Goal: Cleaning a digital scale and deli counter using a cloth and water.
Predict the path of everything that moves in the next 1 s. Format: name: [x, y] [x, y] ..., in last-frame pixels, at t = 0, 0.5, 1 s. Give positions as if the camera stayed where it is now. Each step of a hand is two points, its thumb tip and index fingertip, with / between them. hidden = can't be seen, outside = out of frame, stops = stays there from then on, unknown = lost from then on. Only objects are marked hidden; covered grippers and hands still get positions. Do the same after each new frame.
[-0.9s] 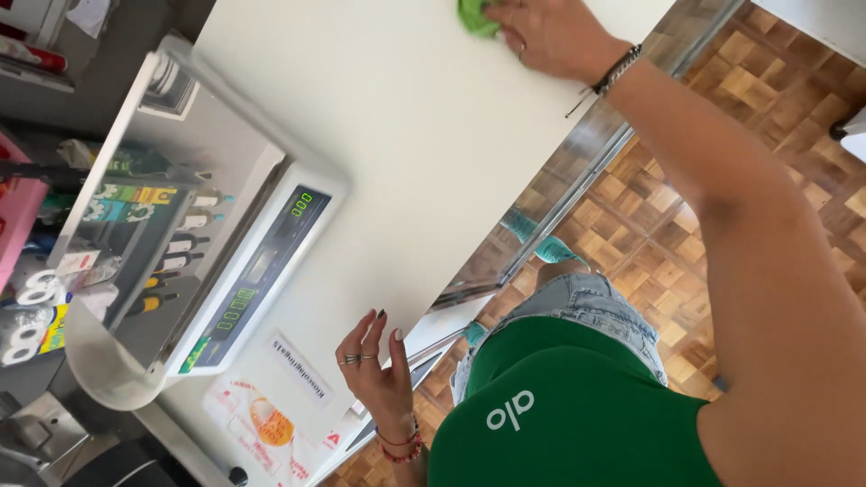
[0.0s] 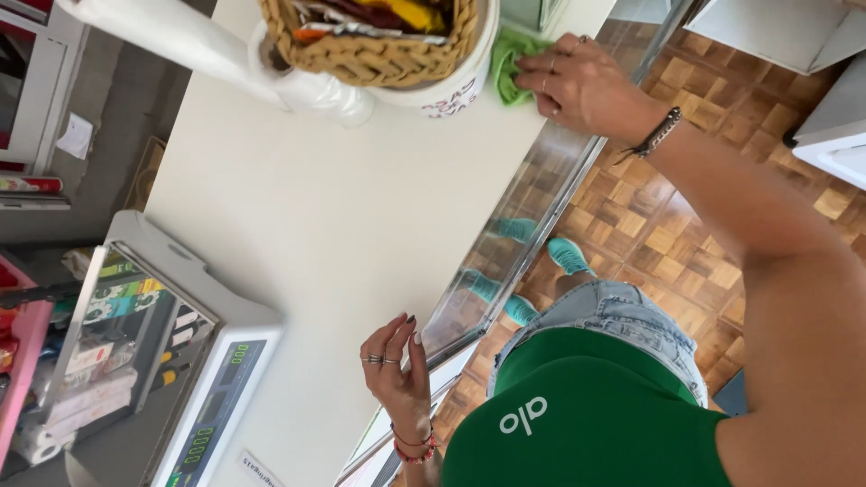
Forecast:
green cleaning cloth: [513, 65] outside hidden
left hand: [411, 334]/[414, 322] [536, 212]/[539, 199] [579, 171]/[582, 154]
right hand: [535, 83]/[518, 77] outside unknown

